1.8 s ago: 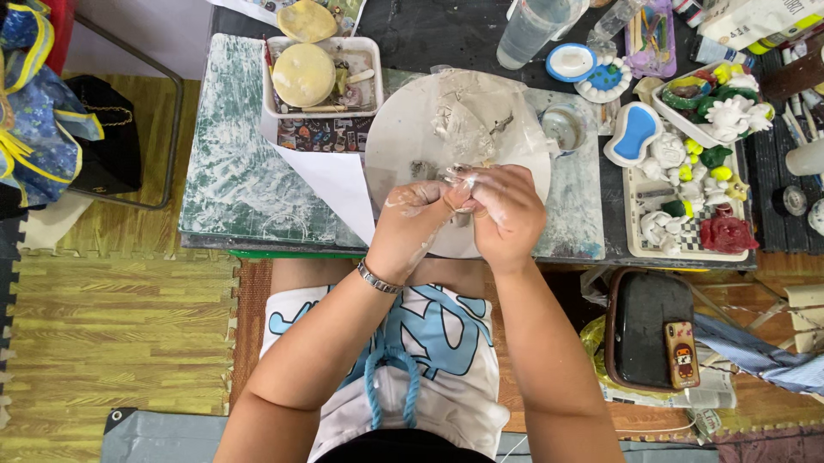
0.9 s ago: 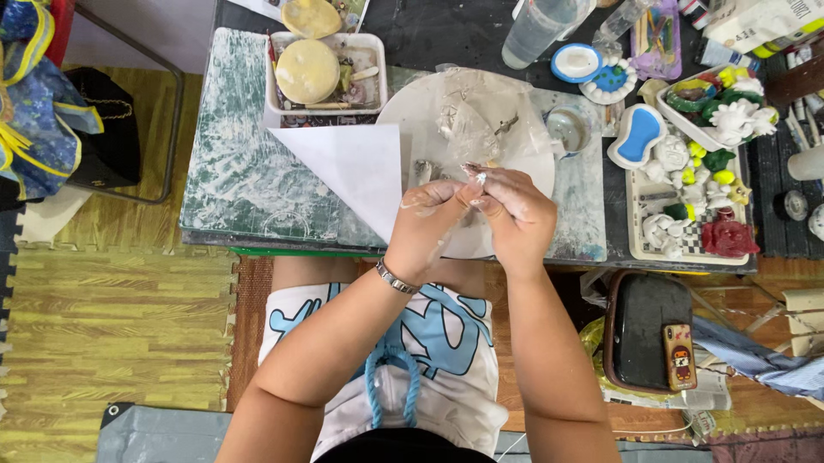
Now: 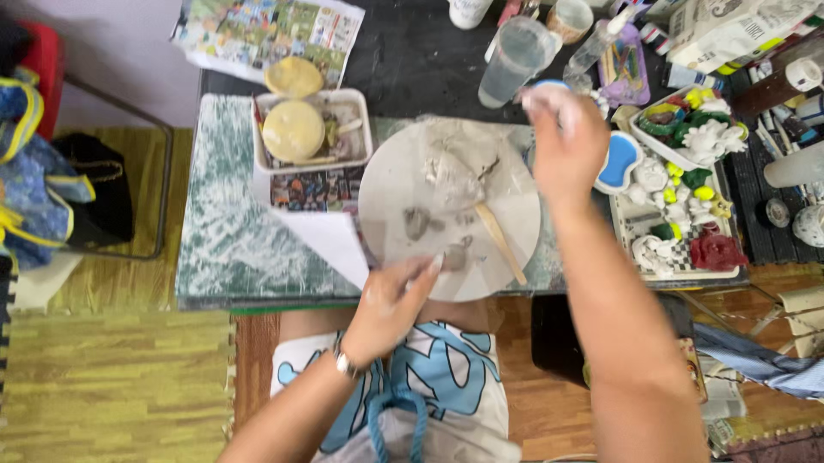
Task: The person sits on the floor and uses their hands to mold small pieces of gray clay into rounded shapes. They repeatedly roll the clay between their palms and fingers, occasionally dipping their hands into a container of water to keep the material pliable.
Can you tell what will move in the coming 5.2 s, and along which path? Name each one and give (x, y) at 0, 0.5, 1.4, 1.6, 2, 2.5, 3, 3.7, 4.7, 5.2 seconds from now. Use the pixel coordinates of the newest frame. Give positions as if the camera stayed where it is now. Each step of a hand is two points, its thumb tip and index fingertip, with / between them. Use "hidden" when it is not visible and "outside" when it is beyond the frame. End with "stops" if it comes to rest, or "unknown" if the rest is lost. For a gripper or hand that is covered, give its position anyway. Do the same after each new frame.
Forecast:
left hand: (430, 272)/(434, 263) (410, 328)/(422, 315) (389, 324)/(404, 314) (389, 323)/(404, 313) (384, 323)/(398, 311) (388, 323)/(404, 313) (387, 326)/(402, 320) (401, 354)/(414, 352) (407, 366)/(413, 365) (424, 366)/(426, 358)
right hand: (535, 109)/(533, 102) (528, 64)/(537, 52) (548, 19)/(554, 17) (544, 32)/(553, 23) (557, 21)/(562, 13) (523, 43)/(548, 49) (528, 20)/(541, 18) (408, 366)/(408, 345) (405, 385)/(405, 361) (442, 354)/(416, 353)

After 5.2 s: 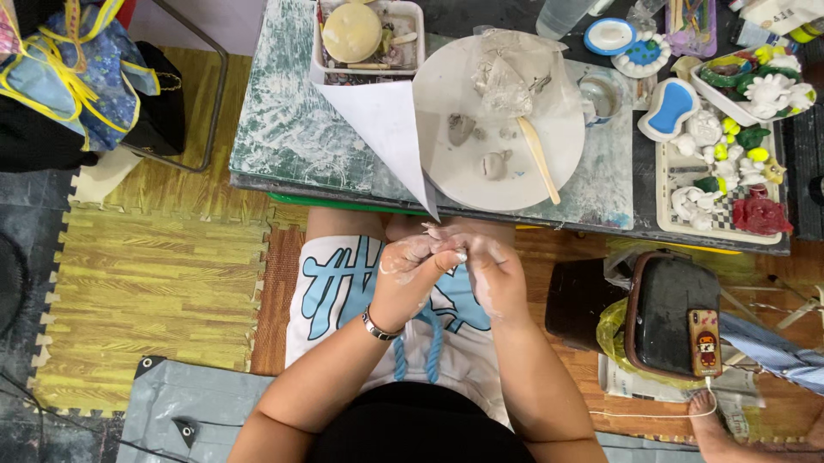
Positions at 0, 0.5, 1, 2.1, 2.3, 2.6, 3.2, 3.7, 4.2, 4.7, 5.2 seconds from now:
left hand: (457, 257)/(458, 253) (448, 249)/(454, 248) (445, 241)/(456, 253) (449, 256)/(461, 266) (452, 258)/(461, 270) (451, 262)/(460, 271) (428, 238)/(443, 245) (446, 258)/(454, 259) (457, 266)/(465, 262) (449, 262)/(463, 262) (445, 259)/(454, 267)
right hand: (475, 247)/(449, 247) (460, 259)/(453, 244) (446, 254)/(455, 234) (444, 268)/(452, 245) (449, 268)/(453, 245) (452, 274)/(454, 245) (454, 270)/(465, 233) (439, 280)/(445, 241) (459, 281)/(469, 235) (454, 276)/(458, 231) (441, 273)/(446, 244)

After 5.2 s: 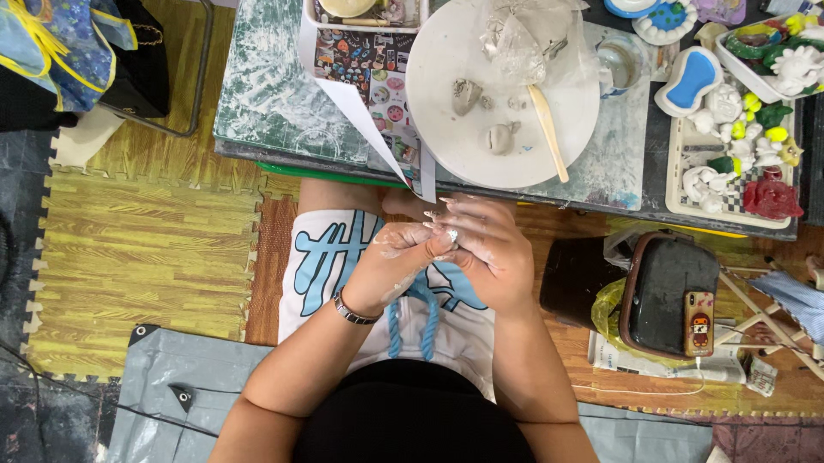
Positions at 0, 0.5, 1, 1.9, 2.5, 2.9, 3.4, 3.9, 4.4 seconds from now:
left hand: (442, 241)/(451, 249) (430, 230)/(453, 236) (411, 215)/(444, 167) (452, 292)/(467, 205) (390, 273)/(432, 175) (392, 295)/(447, 190) (373, 249)/(417, 161) (383, 228)/(412, 148) (424, 246)/(429, 163)
right hand: (437, 256)/(442, 226) (449, 242)/(457, 224) (435, 243)/(440, 214) (471, 274)/(510, 176) (420, 304)/(464, 201) (445, 284)/(488, 192) (414, 332)/(467, 240) (393, 330)/(455, 233) (427, 314)/(491, 202)

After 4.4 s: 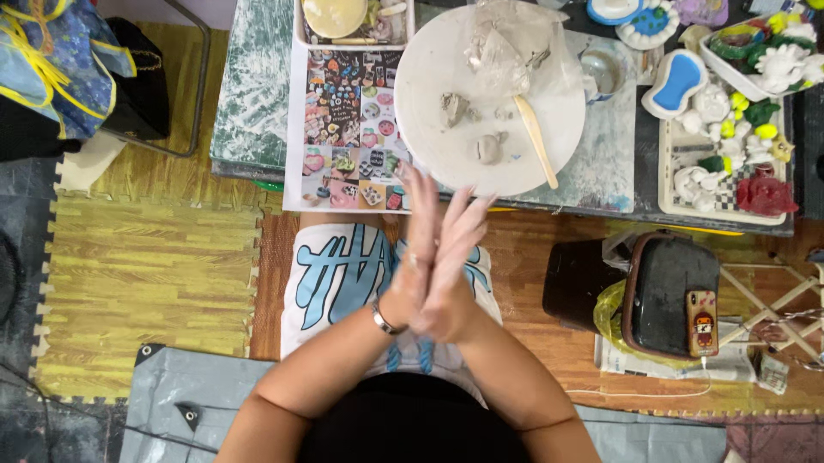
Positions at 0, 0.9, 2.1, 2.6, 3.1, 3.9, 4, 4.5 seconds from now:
left hand: (417, 261)/(420, 182) (411, 261)/(444, 182) (422, 268)/(442, 192) (404, 225)/(426, 170) (427, 244)/(457, 201) (453, 245)/(444, 191) (445, 231)/(439, 177) (430, 223)/(421, 174)
right hand: (423, 327)/(480, 218) (411, 262)/(485, 187) (448, 260)/(501, 178) (414, 321)/(460, 213) (433, 279)/(448, 197) (473, 200)/(462, 164) (468, 206)/(458, 167) (442, 268)/(444, 194)

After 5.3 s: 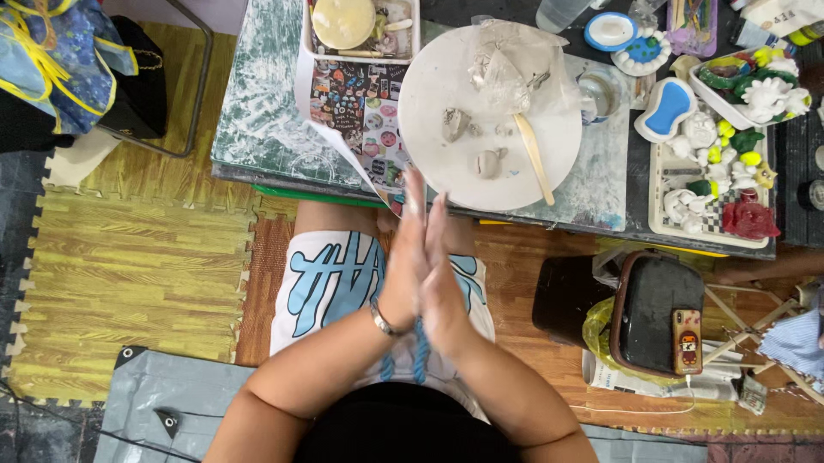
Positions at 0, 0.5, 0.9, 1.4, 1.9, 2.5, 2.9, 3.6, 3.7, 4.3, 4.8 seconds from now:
left hand: (443, 235)/(415, 178) (442, 240)/(434, 189) (422, 224)/(424, 180) (465, 277)/(456, 216) (465, 268)/(465, 212) (483, 253)/(472, 203) (508, 292)/(513, 230) (507, 308)/(499, 225) (512, 331)/(510, 242) (488, 269)/(514, 240) (439, 239)/(470, 240)
right hand: (445, 269)/(443, 200) (443, 264)/(460, 194) (438, 262)/(455, 193) (478, 212)/(503, 167) (502, 232)/(517, 175) (532, 229)/(535, 177) (598, 218)/(604, 171) (588, 218)/(593, 168) (601, 215)/(599, 164) (577, 213)/(574, 170) (443, 274)/(458, 218)

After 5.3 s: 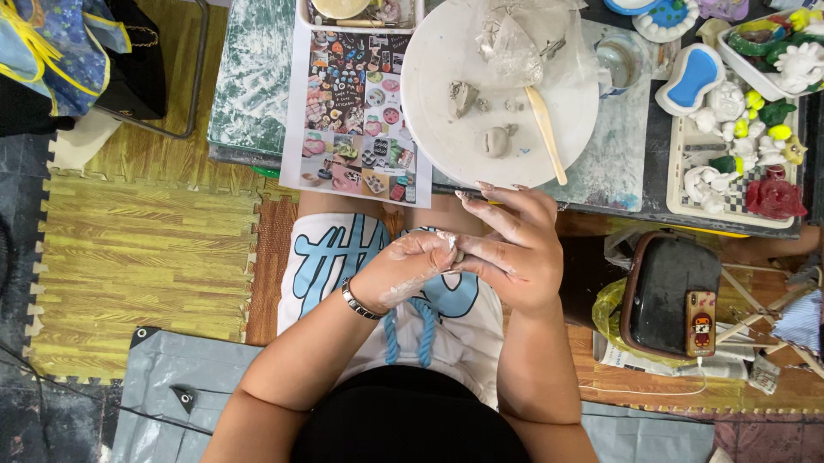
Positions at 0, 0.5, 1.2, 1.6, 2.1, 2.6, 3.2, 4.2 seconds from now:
small piece of gray clay: (457, 253) (464, 252) (471, 262) (460, 247) (447, 231) (456, 261) (463, 259) (443, 230)
left hand: (448, 250)/(447, 272) (453, 247)/(469, 258) (469, 264)/(487, 265) (450, 241)/(470, 244) (439, 230)/(466, 239) (454, 261)/(455, 271) (455, 258)/(464, 256) (436, 230)/(441, 235)
right hand: (450, 271)/(458, 236) (452, 266)/(467, 242) (464, 267)/(474, 247) (475, 272)/(503, 217) (463, 260)/(484, 213) (443, 270)/(455, 234) (450, 266)/(460, 239) (434, 253)/(450, 211)

